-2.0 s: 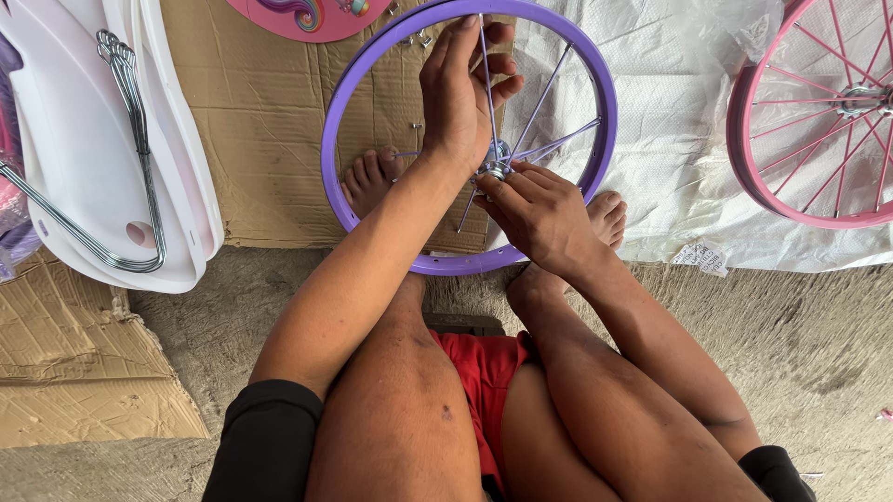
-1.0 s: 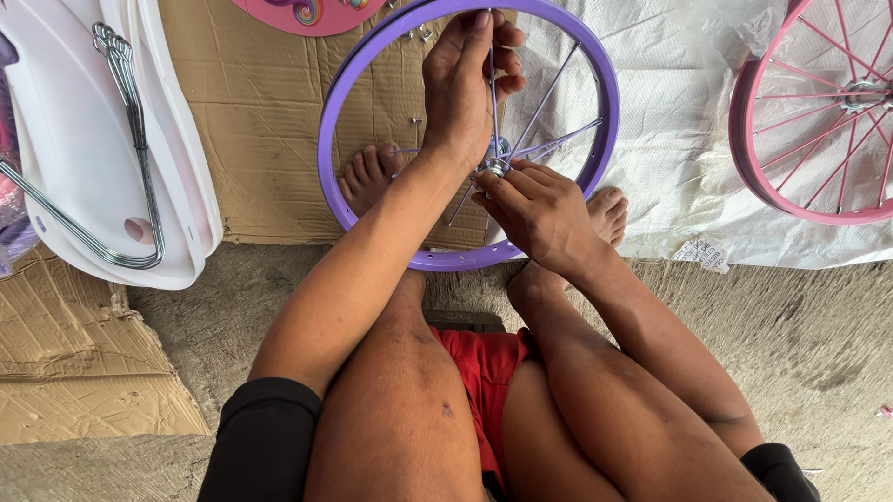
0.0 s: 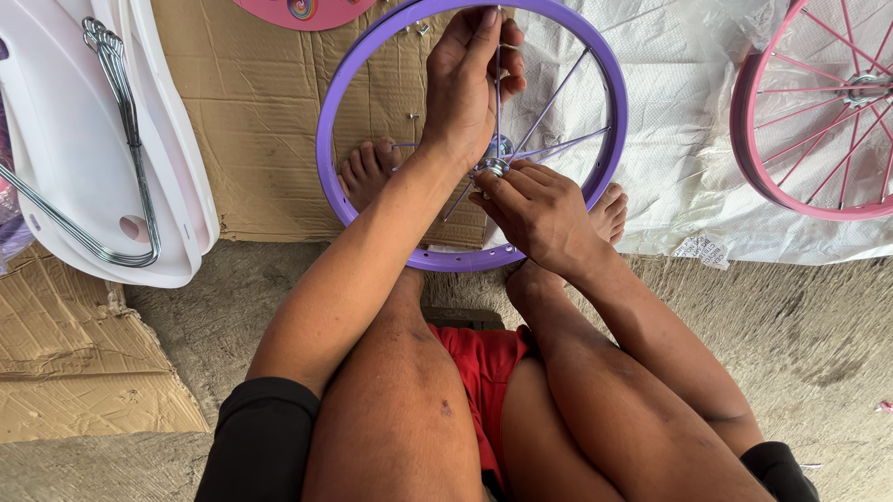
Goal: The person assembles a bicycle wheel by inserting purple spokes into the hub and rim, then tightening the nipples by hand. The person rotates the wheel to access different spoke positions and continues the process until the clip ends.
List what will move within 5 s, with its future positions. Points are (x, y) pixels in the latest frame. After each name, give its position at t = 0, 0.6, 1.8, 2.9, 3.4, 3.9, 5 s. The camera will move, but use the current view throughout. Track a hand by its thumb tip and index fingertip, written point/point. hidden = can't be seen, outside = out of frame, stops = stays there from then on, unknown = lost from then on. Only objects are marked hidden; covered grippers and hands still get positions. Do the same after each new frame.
purple bicycle wheel with hub and spokes: (472, 130) (469, 129) (482, 138) (498, 151) (497, 156) (496, 156) (509, 178)
left hand: (489, 15)/(504, 22) (485, 18)/(511, 29) (472, 171)/(485, 154) (517, 183)/(506, 172) (518, 188)/(496, 190) (517, 173)/(510, 188) (530, 162)/(522, 177)
right hand: (474, 202)/(478, 175) (474, 201)/(476, 173) (491, 196)/(494, 173) (513, 213)/(506, 193) (512, 221)/(503, 200) (515, 218)/(506, 198) (560, 14)/(541, 42)

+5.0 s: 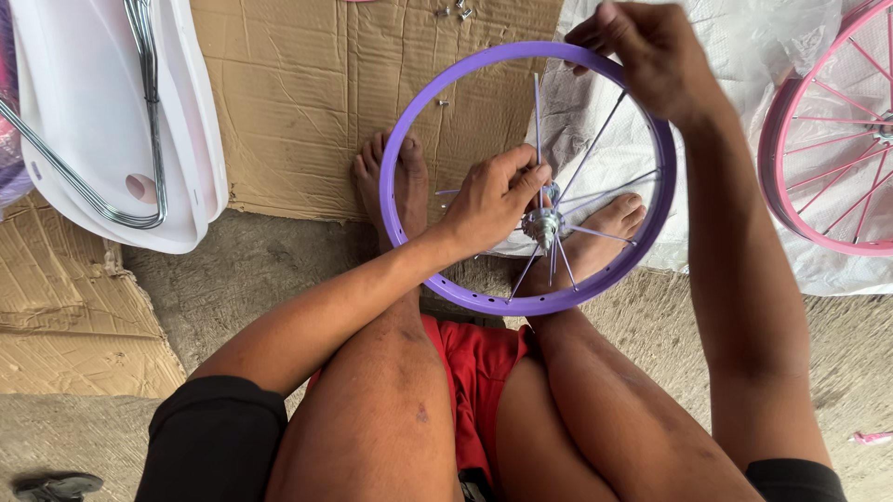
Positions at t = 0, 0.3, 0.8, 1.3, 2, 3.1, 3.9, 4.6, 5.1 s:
purple bicycle wheel with hub and spokes: (529, 179) (512, 181) (513, 164) (527, 170) (545, 189) (549, 204) (559, 214) stops
small silver spoke nipple: (441, 102) (441, 102) hidden hidden (591, 31) (567, 162) (580, 186) stops
left hand: (553, 165)/(541, 179) (508, 178)/(503, 186) (507, 174)/(509, 173) (530, 170)/(526, 167) (574, 146)/(567, 155) (623, 199)/(631, 131) (641, 215)/(660, 168) (641, 218)/(662, 174) (646, 227)/(665, 183)
right hand: (604, 15)/(579, 41) (507, 80)/(515, 33) (464, 133)/(463, 94) (552, 38)/(561, 24) (607, 34)/(610, 24) (626, 157)/(629, 141) (639, 193)/(632, 172) (651, 206)/(645, 180) (653, 209)/(646, 183)

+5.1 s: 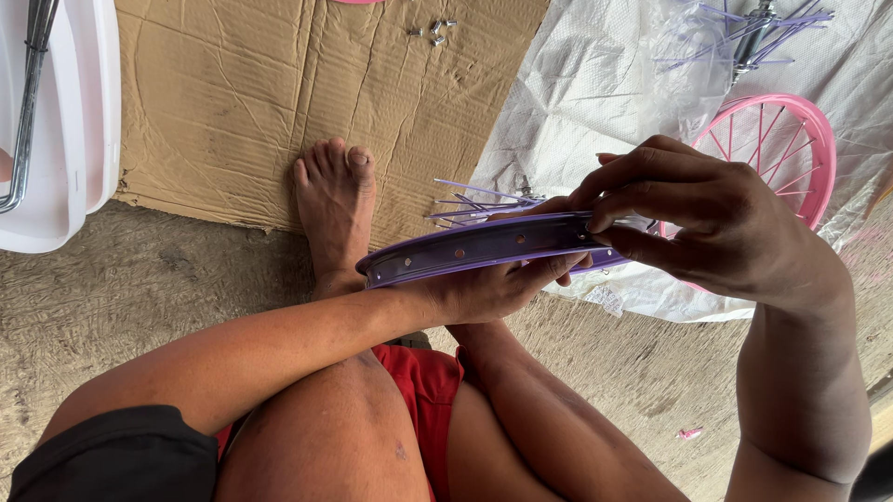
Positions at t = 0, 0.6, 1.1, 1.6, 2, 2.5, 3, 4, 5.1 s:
purple bicycle wheel with hub and spokes: (508, 248) (508, 248) (509, 247) (509, 246) (510, 247) (505, 220) (474, 185) (463, 176) (464, 173)
small silver spoke nipple: (587, 226) (587, 227) (588, 227) (588, 225) (587, 226) (566, 177) (482, 109) (460, 78) (461, 78)
left hand: (584, 261)/(597, 224) (584, 259)/(597, 213) (587, 257)/(602, 212) (585, 255)/(602, 211) (587, 252)/(607, 212) (563, 196)/(585, 169) (475, 114)/(497, 117) (458, 84)/(463, 59) (447, 84)/(464, 50)
right hand: (599, 247)/(597, 223) (600, 249)/(595, 217) (603, 254)/(605, 230) (594, 252)/(608, 227) (608, 257)/(608, 233) (611, 181)/(635, 170) (470, 194)/(498, 152) (472, 156)/(469, 134) (466, 128)/(462, 114)

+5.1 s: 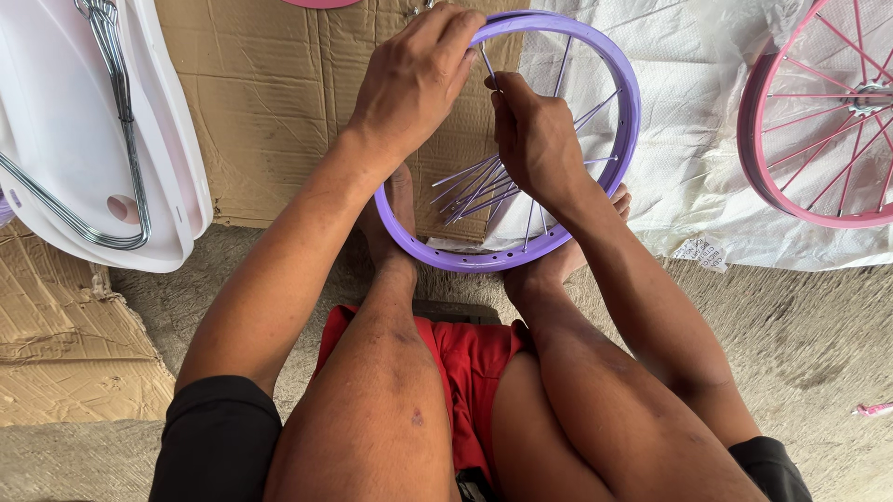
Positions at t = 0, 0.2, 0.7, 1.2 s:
left hand: (470, 54)/(477, 14) (464, 45)/outside (469, 38)/(475, 32) (451, 37)/(437, 47)

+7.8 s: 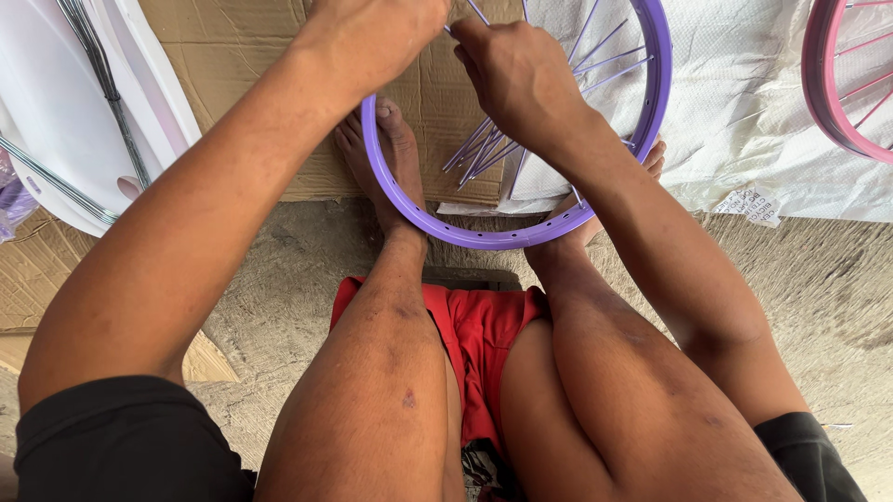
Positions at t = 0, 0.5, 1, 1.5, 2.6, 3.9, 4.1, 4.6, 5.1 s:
purple bicycle wheel with hub and spokes: (515, 89) (519, 99) (549, 118) (609, 150) (634, 149) (632, 146) (623, 136) stops
left hand: (409, 12)/(412, 8) (387, 32)/outside (474, 106)/(514, 72) (612, 148)/(621, 100) (660, 173)/(666, 105) (650, 170)/(652, 101) (641, 167)/(644, 94) stops
right hand: (460, 51)/(460, 32) (470, 98)/(461, 79) (545, 94)/(547, 67) (628, 145)/(639, 106) (674, 120)/(691, 123) (646, 120)/(660, 122) (646, 127)/(656, 106) (638, 124)/(644, 111) (631, 117)/(647, 112)

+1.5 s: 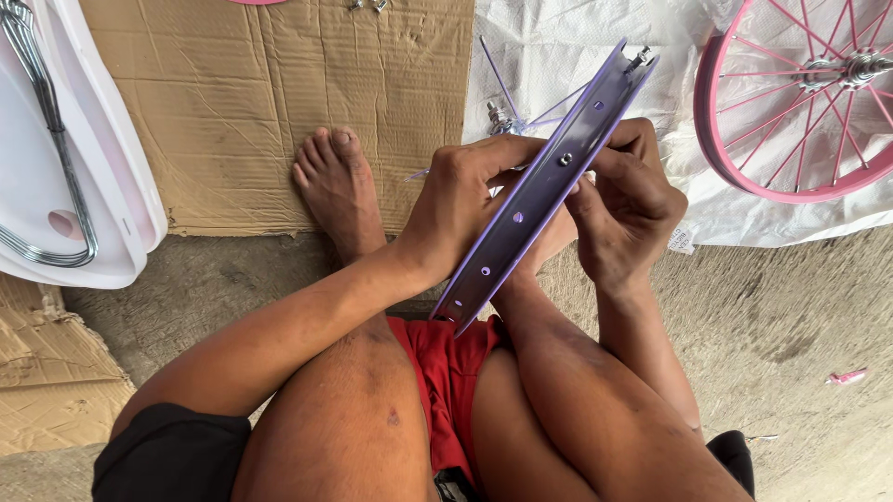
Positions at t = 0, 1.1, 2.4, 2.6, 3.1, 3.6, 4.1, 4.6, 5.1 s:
purple bicycle wheel with hub and spokes: (548, 185) (569, 185) (568, 181) (560, 173) (557, 173) (559, 176) (558, 174) (552, 170) (530, 162)
left hand: (551, 184)/(556, 144) (592, 205)/(593, 148) (584, 203)/(581, 144) (576, 200)/(574, 138) (574, 193)/(569, 137) (573, 198)/(570, 140) (570, 192)/(566, 143) (564, 184)/(560, 138) (527, 175)/(520, 146)
right hand: (564, 181)/(571, 148) (600, 160)/(614, 163) (578, 160)/(589, 162) (578, 166)/(584, 148) (571, 163)/(575, 152) (564, 157)/(578, 153) (564, 157)/(577, 157) (556, 151)/(575, 147) (505, 162)/(536, 152)

